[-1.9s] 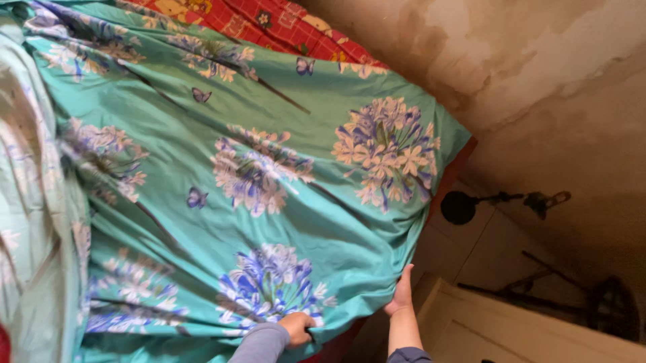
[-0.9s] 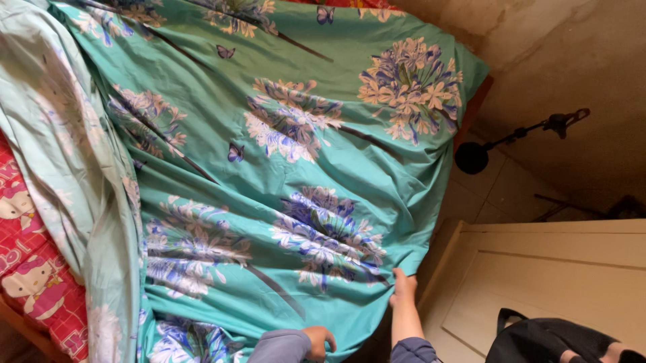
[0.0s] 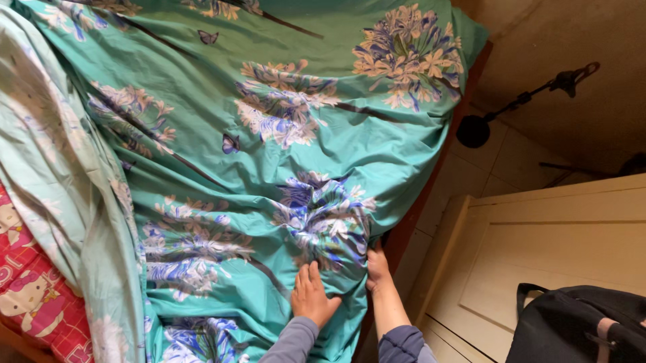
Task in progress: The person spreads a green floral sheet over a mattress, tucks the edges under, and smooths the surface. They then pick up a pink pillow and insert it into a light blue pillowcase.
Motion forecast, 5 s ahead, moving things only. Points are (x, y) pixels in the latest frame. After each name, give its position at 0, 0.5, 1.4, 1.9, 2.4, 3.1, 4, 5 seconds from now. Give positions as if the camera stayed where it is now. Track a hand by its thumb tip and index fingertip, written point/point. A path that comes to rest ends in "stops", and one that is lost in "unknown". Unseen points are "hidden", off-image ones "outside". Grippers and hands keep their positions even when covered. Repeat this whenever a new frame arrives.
green floral bed sheet: (242, 161) (236, 165) (225, 147) (225, 147) (225, 147) (225, 147) (225, 147) outside
left hand: (338, 298)/(317, 264) (334, 307)/(333, 291) outside (58, 360)/(49, 333) outside outside outside outside
right hand: (363, 244)/(367, 230) (361, 250)/(359, 245) outside/(217, 346) (160, 348)/(189, 330) outside outside outside outside

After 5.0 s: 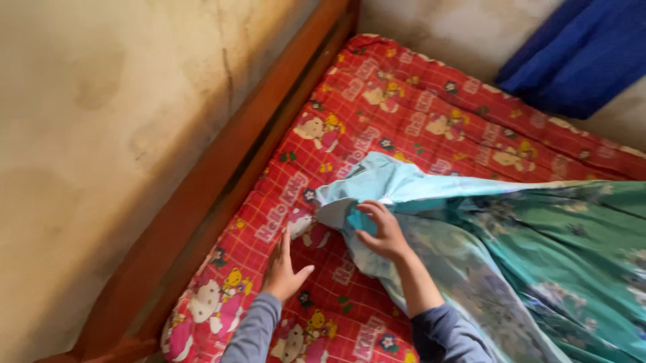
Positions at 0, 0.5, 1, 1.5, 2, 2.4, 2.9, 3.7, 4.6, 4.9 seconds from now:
green floral bed sheet: (515, 262) (559, 259) (577, 240) (597, 267) (618, 223) (585, 218) (525, 189) (462, 146) (424, 149) (428, 146)
red Hello Kitty mattress: (373, 136) (373, 136) (373, 136) (373, 136) (373, 136) (373, 136) (373, 136) (373, 136) (373, 136) (307, 146)
left hand: (311, 267)/(286, 226) (373, 206)/(363, 188) (368, 103)/(363, 86) (428, 109)/(406, 72) (355, 111)/(362, 116) (311, 66)/(347, 86) (338, 109)/(344, 108) (323, 116)/(319, 115) (324, 113)/(318, 113) (327, 111)/(322, 114)
right hand: (359, 234)/(359, 209) (386, 212)/(387, 182) (387, 169)/(417, 142) (472, 110)/(471, 101) (508, 22)/(490, 29) (368, 112)/(359, 80) (395, 146)/(408, 124) (378, 130)/(378, 122) (351, 108)/(353, 99) (355, 113)/(364, 122)

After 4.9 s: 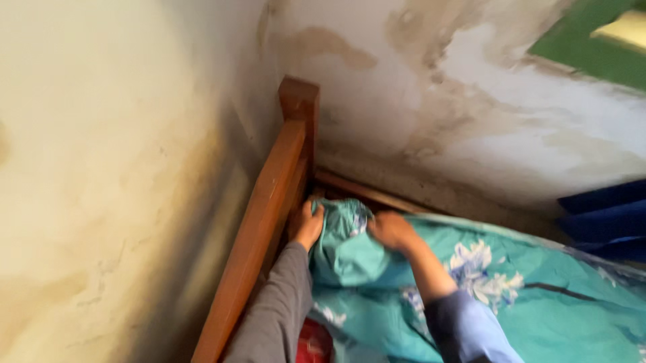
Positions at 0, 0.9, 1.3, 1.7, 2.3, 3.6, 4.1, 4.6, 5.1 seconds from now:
green floral bed sheet: (474, 287) (487, 290) (483, 314) (516, 357) outside (551, 325) (554, 331) (542, 319) (570, 318)
red Hello Kitty mattress: (314, 341) outside (314, 359) (314, 359) (314, 359) (345, 289) (521, 251) hidden hidden
left hand: (323, 207)/(314, 205) (308, 242)/(308, 239) (288, 271)/(286, 269) (313, 247)/(309, 240) (354, 224)/(364, 184) (350, 230)/(354, 227) (450, 217)/(433, 208) (452, 212)/(418, 210) (451, 238)/(425, 213)
right hand: (366, 221)/(375, 227) (355, 207)/(360, 190) (364, 208)/(373, 200) (430, 242)/(459, 227) (455, 302)/(471, 292) (455, 230)/(462, 209) (463, 279)/(470, 269) (499, 243)/(521, 216) (531, 203)/(536, 198)

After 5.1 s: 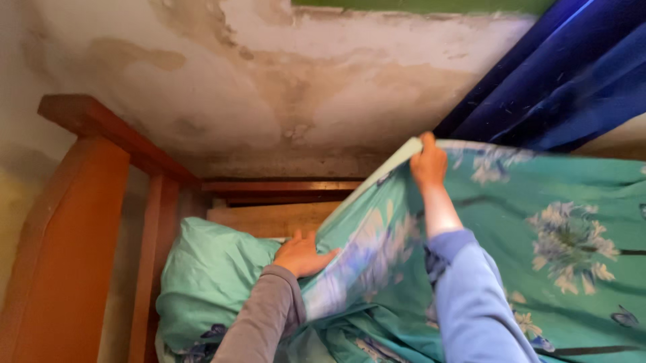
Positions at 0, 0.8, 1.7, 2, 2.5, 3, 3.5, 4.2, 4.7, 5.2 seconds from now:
green floral bed sheet: (495, 262) (468, 259) (456, 256) (424, 243) (411, 251) (450, 293) outside outside outside outside
left hand: (339, 250)/(313, 228) (295, 238)/(272, 206) (246, 284)/(230, 241) (247, 293)/(229, 250) (236, 285)/(232, 251) outside outside outside outside outside
right hand: (419, 151)/(421, 144) (376, 207)/(395, 209) (359, 211)/(371, 181) (297, 205)/(306, 185) (287, 200)/(300, 183) outside/(355, 343) outside outside outside unknown

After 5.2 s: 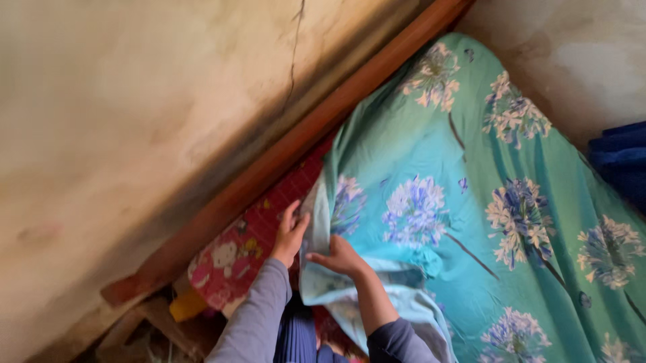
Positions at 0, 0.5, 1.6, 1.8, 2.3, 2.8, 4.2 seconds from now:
green floral bed sheet: (490, 227) (413, 193) (381, 206) (389, 217) (373, 233) (380, 233) (286, 165)
left hand: (305, 218)/(299, 207) (270, 223)/(263, 219) (193, 215)/(198, 214) (226, 230)/(226, 222) (130, 235)/(139, 221) (144, 225)/(154, 218) (111, 223)/(104, 209)
right hand: (310, 260)/(320, 252) (268, 270)/(266, 254) (232, 259)/(238, 247) (225, 265)/(226, 245) (212, 282)/(224, 267) (211, 272)/(225, 265) (165, 172)/(165, 154)

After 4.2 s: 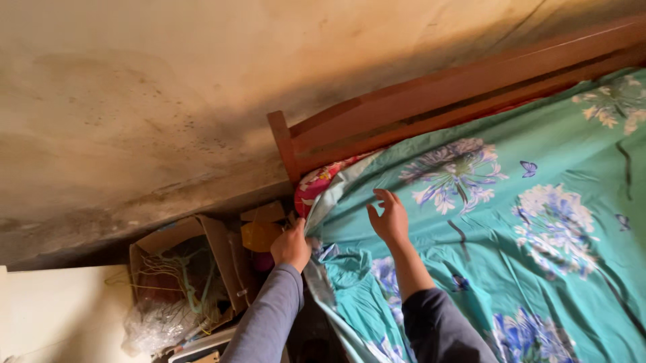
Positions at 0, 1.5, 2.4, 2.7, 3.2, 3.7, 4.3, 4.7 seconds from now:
green floral bed sheet: (505, 237) (446, 209) (463, 222) (466, 223) (444, 206) (448, 199) (521, 267) (508, 288)
red Hello Kitty mattress: (318, 182) (316, 180) (323, 219) (317, 217) (322, 268) stops
left hand: (307, 239)/(302, 224) (322, 185)/(316, 177) (344, 258)/(345, 250) (334, 250)/(334, 232) (307, 221)/(309, 215) (308, 234)/(295, 215) (313, 258)/(304, 253) (299, 271)/(293, 265)
right hand: (370, 207)/(375, 192) (352, 158)/(354, 151) (335, 182)/(333, 181) (323, 207)/(325, 208) (327, 186)/(335, 179) (333, 209)/(353, 181) (378, 279)/(396, 264) (382, 303)/(387, 303)

